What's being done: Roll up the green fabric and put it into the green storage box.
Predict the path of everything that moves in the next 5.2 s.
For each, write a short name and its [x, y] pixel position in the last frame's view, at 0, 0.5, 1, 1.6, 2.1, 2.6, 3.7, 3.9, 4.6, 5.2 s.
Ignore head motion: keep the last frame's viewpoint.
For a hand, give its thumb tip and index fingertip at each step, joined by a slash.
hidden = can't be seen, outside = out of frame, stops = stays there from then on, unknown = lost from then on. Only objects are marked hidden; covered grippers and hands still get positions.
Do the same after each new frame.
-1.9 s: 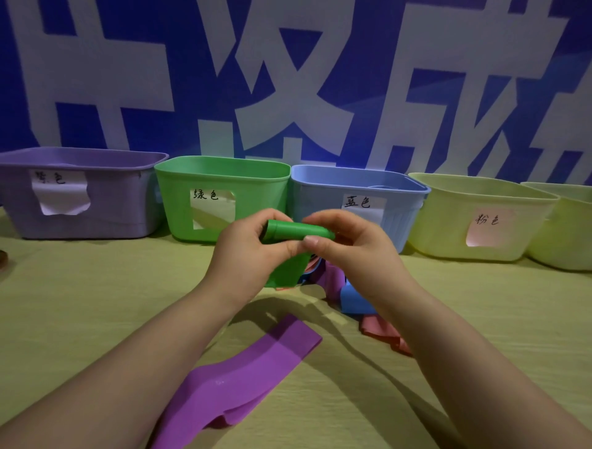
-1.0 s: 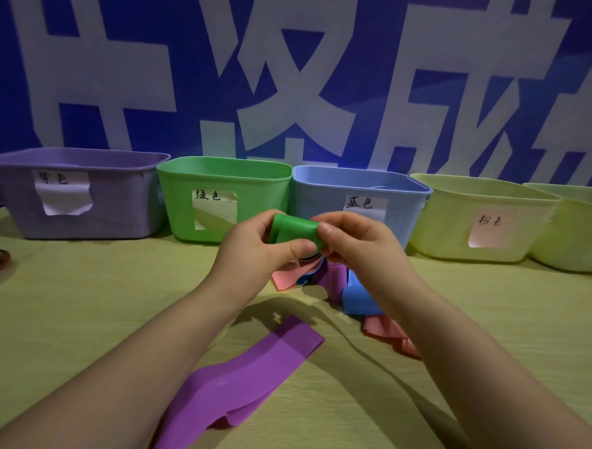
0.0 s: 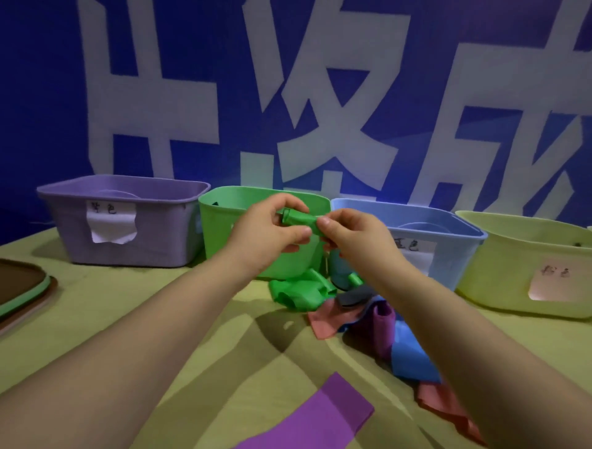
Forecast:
green fabric band: [302, 219] [273, 196] hidden hidden hidden hidden hidden hidden hidden hidden
green fabric band: [302, 291] [302, 291] [302, 291] [313, 272] [348, 276] [378, 296] [379, 317] stops
left hand: [310, 230]/[310, 212] [254, 193]/[260, 186] [308, 264]/[305, 260] [300, 268]/[313, 252] [342, 273]/[354, 222] [384, 233]/[389, 255] [388, 281]/[399, 266] [394, 284]/[417, 275] [379, 278]/[385, 281] [378, 272]/[373, 291]
right hand: [313, 218]/[316, 227] [282, 191]/[284, 186] [313, 205]/[301, 205] [329, 258]/[318, 252] [354, 270]/[366, 275] [398, 292]/[399, 279] [390, 275]/[396, 272] [390, 276]/[394, 274] [388, 280]/[394, 281] [391, 274]/[391, 292]

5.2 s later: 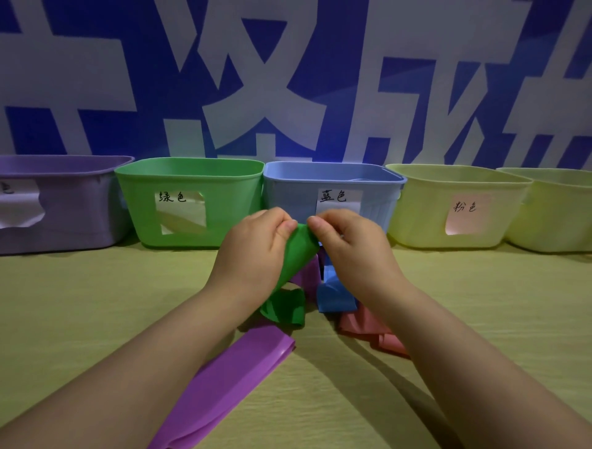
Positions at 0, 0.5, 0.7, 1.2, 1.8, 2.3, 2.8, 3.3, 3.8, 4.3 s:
left hand: [292, 215]/[291, 235] [304, 223]/[306, 220] [304, 231]/[311, 218] [298, 219]/[302, 223] [300, 226]/[304, 214] [291, 215]/[296, 215] [296, 219]/[301, 217] [302, 221]/[303, 220] [307, 223]/[305, 216] [298, 214]/[297, 217]
right hand: [304, 215]/[305, 232] [299, 230]/[308, 229] [304, 226]/[307, 228] [300, 216]/[301, 224] [303, 220]/[304, 227] [300, 226]/[306, 227] [302, 218]/[301, 218] [308, 214]/[300, 219] [310, 210]/[304, 220] [300, 219]/[302, 214]

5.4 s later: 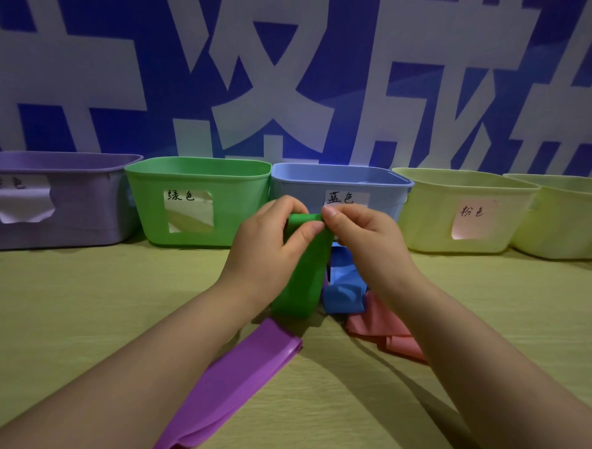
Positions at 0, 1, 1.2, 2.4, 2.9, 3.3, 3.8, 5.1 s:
green fabric band: [305, 262] [296, 254] [295, 253] [306, 255] [297, 253] [295, 256] [295, 257] [305, 249]
left hand: [321, 218]/[308, 221] [303, 206]/[300, 211] [302, 207]/[301, 207] [322, 228]/[318, 207] [307, 209]/[306, 217] [314, 220]/[311, 212] [315, 211]/[300, 231] [325, 229]/[315, 219]
right hand: [318, 206]/[309, 218] [318, 215]/[309, 216] [312, 224]/[304, 220] [321, 207]/[316, 213] [308, 226]/[309, 209] [315, 216]/[310, 222] [314, 215]/[308, 204] [320, 207]/[310, 236]

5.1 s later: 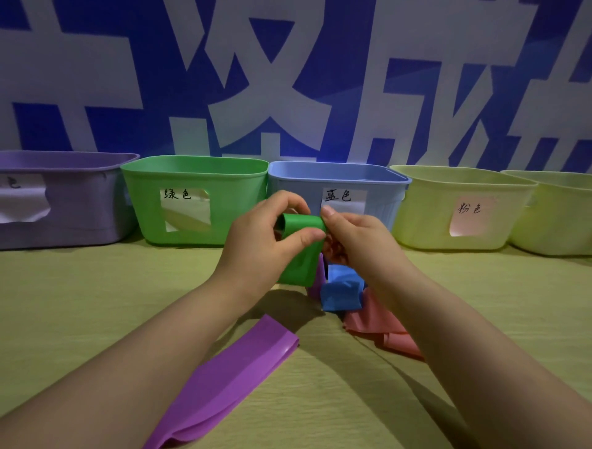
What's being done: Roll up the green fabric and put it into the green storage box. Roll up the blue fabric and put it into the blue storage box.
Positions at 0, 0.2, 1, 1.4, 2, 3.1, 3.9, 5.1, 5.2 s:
green fabric band: [302, 246] [301, 246] [300, 225] [289, 226] [234, 154] hidden hidden hidden hidden
blue fabric band: [341, 287] [341, 287] [341, 287] [341, 287] [341, 287] [341, 287] [346, 261] [240, 295] [241, 294]
left hand: [322, 227]/[311, 217] [317, 217]/[304, 224] [318, 207]/[302, 212] [304, 194]/[266, 238] [240, 154]/[238, 145] [230, 182]/[233, 173] [253, 261]/[260, 247] [255, 222]/[262, 208] [257, 232]/[261, 217]
right hand: [317, 205]/[307, 234] [317, 201]/[319, 239] [315, 201]/[315, 240] [280, 240]/[290, 216] [240, 156]/[237, 159] [245, 168]/[241, 171] [267, 245]/[259, 234] [285, 238]/[285, 239] [280, 237]/[283, 241]

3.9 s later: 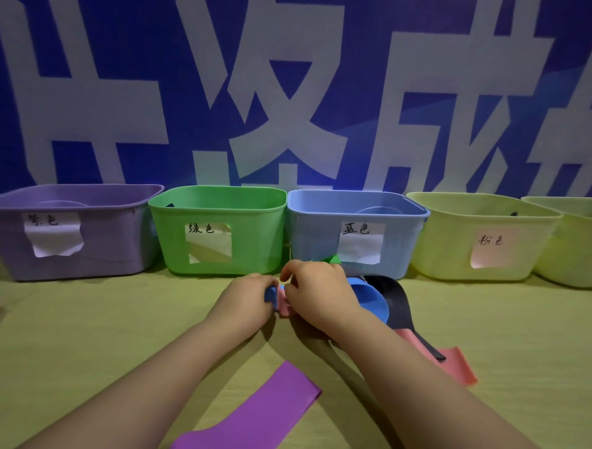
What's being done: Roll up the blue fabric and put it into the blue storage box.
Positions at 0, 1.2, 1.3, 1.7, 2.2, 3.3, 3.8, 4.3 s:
blue fabric band: [367, 300] [263, 335] [264, 335] [274, 321] [309, 256] [305, 286] [311, 279] [315, 291]
left hand: [273, 295]/[280, 280] [276, 260]/[283, 244] [278, 269]/[281, 252] [285, 326]/[267, 297] [300, 271]/[271, 220] [309, 282]/[311, 254] [324, 293]/[320, 271] [318, 275]/[322, 259]
right hand: [287, 281]/[280, 269] [306, 275]/[304, 274] [301, 274]/[302, 276] [291, 280]/[291, 273] [320, 206]/[317, 215] [315, 293]/[317, 265] [328, 280]/[324, 272] [324, 273]/[327, 278]

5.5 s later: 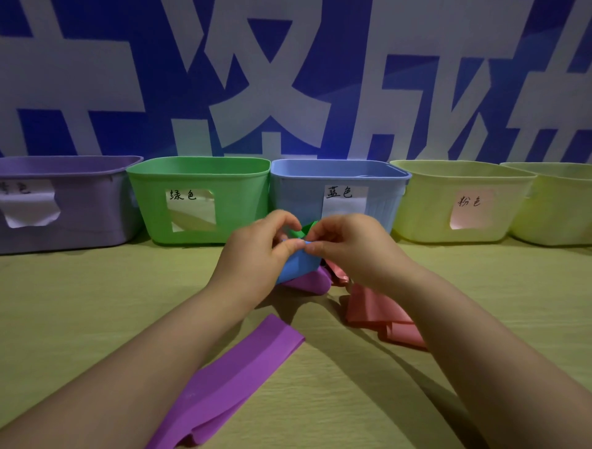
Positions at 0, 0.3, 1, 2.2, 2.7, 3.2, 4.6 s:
blue fabric band: [299, 260] [298, 258] [300, 252] [298, 245] [295, 247] [297, 239] [291, 235]
left hand: [301, 237]/[302, 232] [302, 232]/[288, 245] [302, 241]/[300, 238] [302, 231]/[300, 233] [297, 233]/[300, 230] [301, 234]/[303, 223] [297, 220]/[297, 210]
right hand: [301, 242]/[301, 243] [301, 237]/[299, 248] [301, 242]/[303, 234] [303, 225]/[306, 227] [301, 222]/[305, 240] [306, 222]/[302, 228] [303, 223]/[299, 227]

